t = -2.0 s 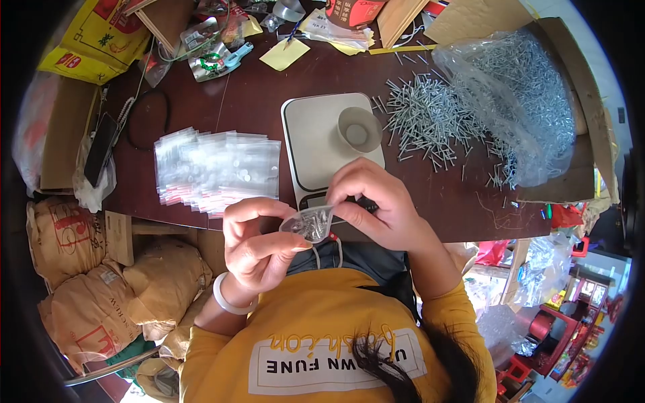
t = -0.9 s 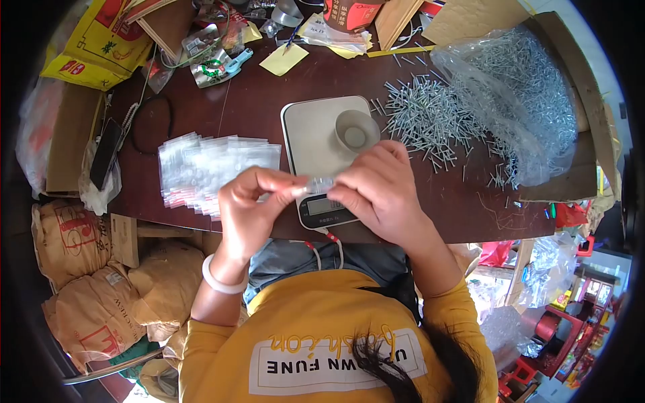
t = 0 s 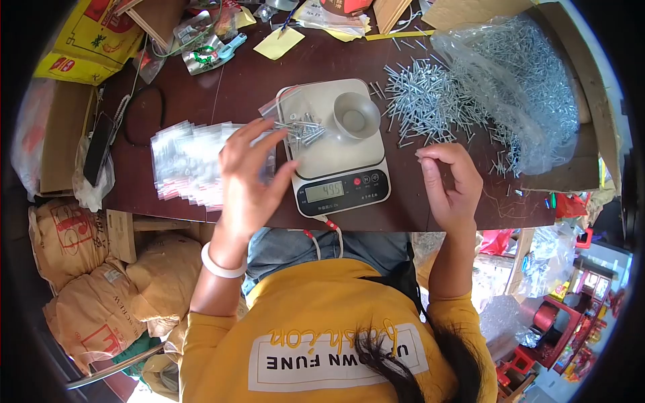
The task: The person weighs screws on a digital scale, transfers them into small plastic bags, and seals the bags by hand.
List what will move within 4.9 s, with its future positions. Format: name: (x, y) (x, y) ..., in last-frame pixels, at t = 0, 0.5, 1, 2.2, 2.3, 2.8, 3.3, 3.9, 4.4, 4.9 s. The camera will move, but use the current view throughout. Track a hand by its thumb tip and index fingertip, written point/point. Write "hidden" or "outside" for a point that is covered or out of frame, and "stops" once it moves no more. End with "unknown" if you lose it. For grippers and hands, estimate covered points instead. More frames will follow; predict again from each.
small clear zip bag: (295, 121) (342, 192) hidden hidden hidden hidden hidden hidden hidden hidden
small clear zip bag: hidden hidden hidden hidden hidden hidden hidden (261, 161) (252, 165) (254, 185)
handful of silver screws: hidden hidden hidden (441, 107) (447, 100) (412, 93) (349, 116) stops
left hand: (283, 160)/(282, 131) (327, 210)/(331, 186) (265, 199)/(261, 181) (274, 203)/(276, 189) (271, 203)/(272, 189) (272, 204)/(273, 190) (250, 201)/(253, 186) (240, 179)/(244, 172) (230, 176)/(240, 162) (243, 196)/(246, 196)
right hand: (423, 161)/(424, 153) (395, 177)/(358, 169) (465, 218)/(465, 208) (429, 113)/(431, 96) (437, 108)/(439, 94) (418, 108)/(412, 91) (407, 103)/(402, 89) (380, 114)/(374, 94) (368, 123)/(374, 110) (358, 110)/(367, 101)

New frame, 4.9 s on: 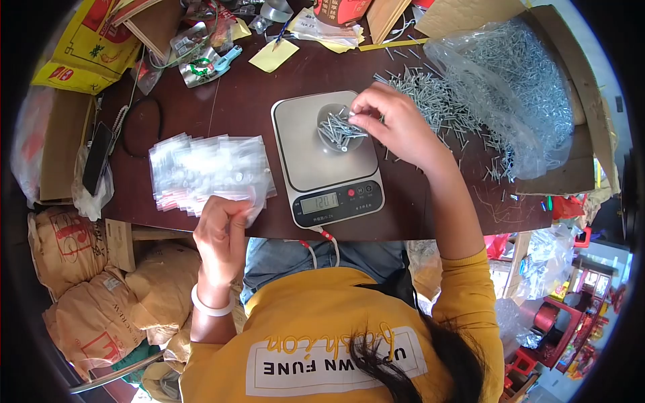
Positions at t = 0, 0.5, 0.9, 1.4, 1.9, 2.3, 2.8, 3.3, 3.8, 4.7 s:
small translucent plastic cup: (341, 128) (341, 128) (341, 128) (341, 128) (341, 128) (341, 128) (341, 147) (338, 151) (339, 156) (346, 151)
small clear zip bag: (250, 198) (264, 230) (259, 229) (289, 234) (357, 244) (272, 183) (306, 200) (302, 202) (306, 202) (316, 189)
handful of silver screws: (340, 129) (340, 129) (340, 129) (340, 129) (340, 129) (340, 129) (338, 145) (338, 153) (339, 152) (315, 192)
left hand: (240, 209)/(243, 209) (274, 220)/(261, 219) (266, 221)/(251, 215) (298, 233)/(287, 215) (335, 239)/(318, 237) (287, 221)/(271, 224) (306, 220)/(306, 217) (296, 223)/(296, 220) (304, 227)/(302, 220) (309, 210)/(311, 206)
right hand: (350, 123)/(360, 114) (354, 124)/(368, 117) (412, 115)/(423, 114) (373, 122)/(369, 108) (344, 198)/(358, 215) (385, 126)/(396, 104) (335, 175)/(345, 119) (417, 113)/(425, 115) (337, 184)/(342, 124) (343, 173)/(344, 132)

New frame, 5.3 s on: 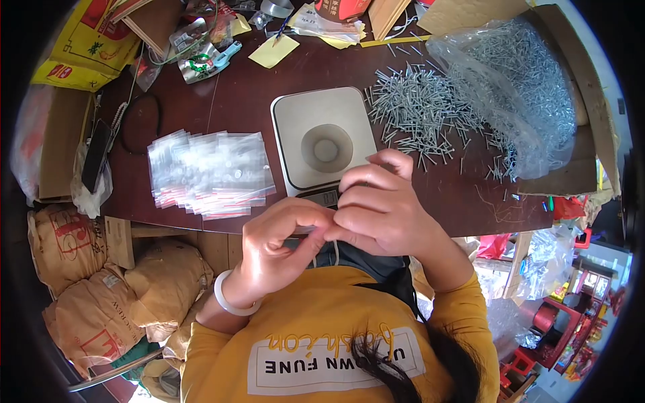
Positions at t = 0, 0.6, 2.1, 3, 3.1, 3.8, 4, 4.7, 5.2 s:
small clear zip bag: (331, 224) (429, 250) hidden hidden hidden hidden hidden hidden hidden
small clear zip bag: hidden hidden hidden (257, 165) (257, 166) (253, 193) (271, 223) (255, 221) (322, 262)
left hand: (324, 229)/(327, 222) (308, 234)/(296, 209) (288, 222)/(280, 204) (246, 187)/(250, 178) (246, 188)/(250, 179) (240, 192)/(239, 194) (275, 212)/(261, 218) (252, 210)/(241, 202) (331, 264)/(314, 244)
right hand: (327, 234)/(348, 225) (420, 218)/(426, 214) (327, 152)/(315, 139) (390, 97)/(380, 98) (360, 103)/(357, 101) (376, 123)/(387, 115) (344, 143)/(337, 124) (399, 102)/(388, 92) (322, 254)/(324, 242)

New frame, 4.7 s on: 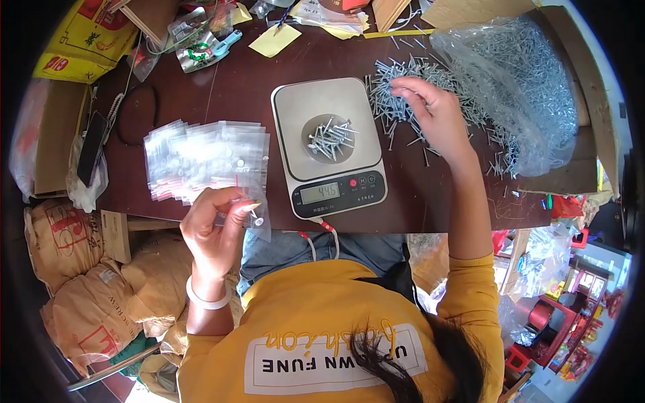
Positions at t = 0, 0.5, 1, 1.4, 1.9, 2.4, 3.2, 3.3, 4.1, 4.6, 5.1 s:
small translucent plastic cup: (329, 139) (329, 139) (329, 139) (329, 140) (348, 137) (344, 133) (344, 133) (344, 133) (354, 154) (341, 183) (360, 188)
small clear zip bag: (254, 214) (325, 257) (245, 169) (294, 197) (300, 187) (301, 188) (296, 185) (295, 185) (310, 191) (312, 201) (326, 196)
handful of silver screws: (330, 139) (330, 139) (330, 139) (330, 137) (346, 133) (345, 133) (345, 133) (345, 133) (357, 144) (345, 167) (332, 190)
left hand: (251, 203)/(240, 194) (334, 259)/(317, 238) (258, 214)/(236, 209) (294, 218)/(296, 217) (298, 210)/(297, 206) (298, 211)/(297, 207) (294, 210)/(293, 206) (293, 210)/(292, 206) (305, 211)/(309, 207) (324, 212)/(336, 202) (332, 212)/(340, 203)
right hand: (403, 94)/(393, 83) (325, 249)/(327, 236) (409, 103)/(410, 93) (334, 172)/(335, 114) (348, 162)/(359, 115) (409, 140)/(413, 132) (341, 174)/(354, 98) (341, 173)/(354, 97) (354, 181)/(346, 125) (351, 199)/(316, 177) (370, 201)/(338, 180)

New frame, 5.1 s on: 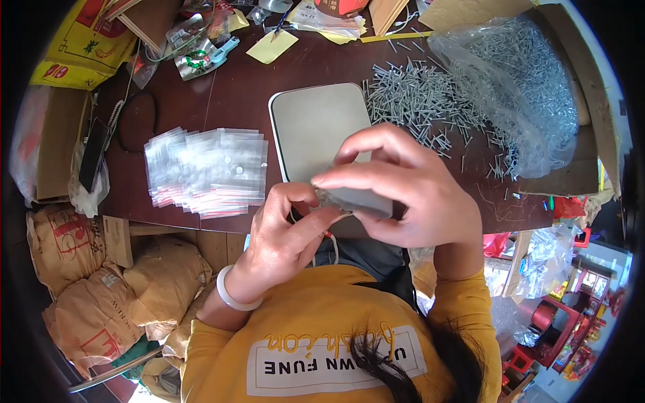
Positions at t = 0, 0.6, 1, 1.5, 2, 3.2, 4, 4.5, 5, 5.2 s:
small translucent plastic cup: (355, 196) (334, 142) (334, 142) (334, 142) (334, 142) (334, 142) (334, 142) (328, 146) (339, 199) (350, 161)
small clear zip bag: (322, 204) (327, 210) (332, 232) (403, 245) hidden hidden hidden hidden hidden hidden
small clear zip bag: hidden hidden hidden hidden (251, 159) (277, 197) (336, 259) (293, 222) (311, 219) (322, 199)
handful of silver screws: (328, 198) (331, 213) hidden hidden hidden hidden hidden hidden hidden hidden
handful of silver screws: hidden hidden hidden hidden (393, 108) (327, 144) (327, 144) (324, 144) (322, 180) (320, 197)
left hand: (328, 219)/(336, 210) (319, 224)/(317, 219) (329, 237)/(330, 230) (273, 219)/(271, 213) (247, 193)/(254, 178) (257, 213)/(274, 191) (330, 288)/(315, 284) (294, 248)/(295, 244) (327, 225)/(337, 219) (318, 226)/(327, 220)
right hand: (365, 209)/(331, 190) (346, 207)/(358, 203) (332, 241)/(355, 234) (420, 243)/(433, 235) (404, 123)/(379, 89) (368, 167)/(356, 145) (367, 247)/(370, 247) (328, 177)/(332, 125) (352, 217)/(318, 204) (370, 175)/(345, 134)

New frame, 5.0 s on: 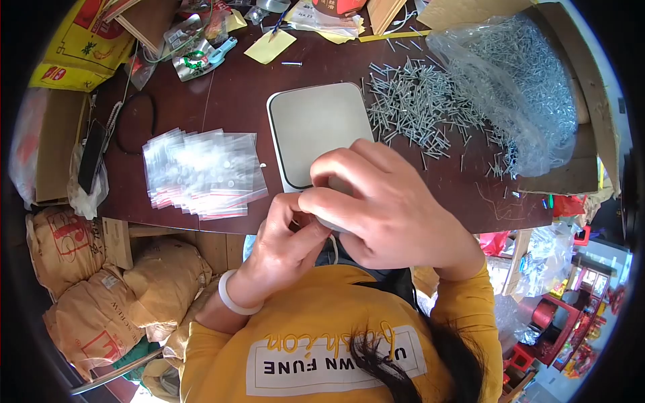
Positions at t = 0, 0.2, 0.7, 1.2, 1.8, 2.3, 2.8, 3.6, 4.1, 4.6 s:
small translucent plastic cup: (338, 199) (349, 161) (335, 151) stops
small clear zip bag: (310, 220) (320, 200) (322, 223) (337, 227) hidden hidden hidden hidden hidden hidden
handful of silver screws: (320, 180) (319, 198) (325, 225) (338, 227) hidden hidden hidden hidden hidden hidden
handful of silver screws: hidden hidden hidden hidden (424, 118) (435, 102) (355, 138) (329, 149) stops
left hand: (326, 226)/(336, 219) (317, 226)/(326, 220) (327, 229)/(329, 214) (312, 231)/(307, 228) (292, 222)/(288, 210) (287, 219)/(286, 211) (288, 221)/(286, 212) (285, 167)/(282, 153) (322, 227)/(321, 219) (241, 192)/(246, 181)
right hand: (351, 217)/(317, 205) (369, 175)/(344, 134) (344, 217)/(355, 215) (350, 239)/(378, 230) (417, 134)/(425, 109) (426, 107)/(424, 95) (361, 150)/(346, 135) (371, 155)/(380, 146) (372, 183)/(346, 178) (401, 143)/(388, 156)

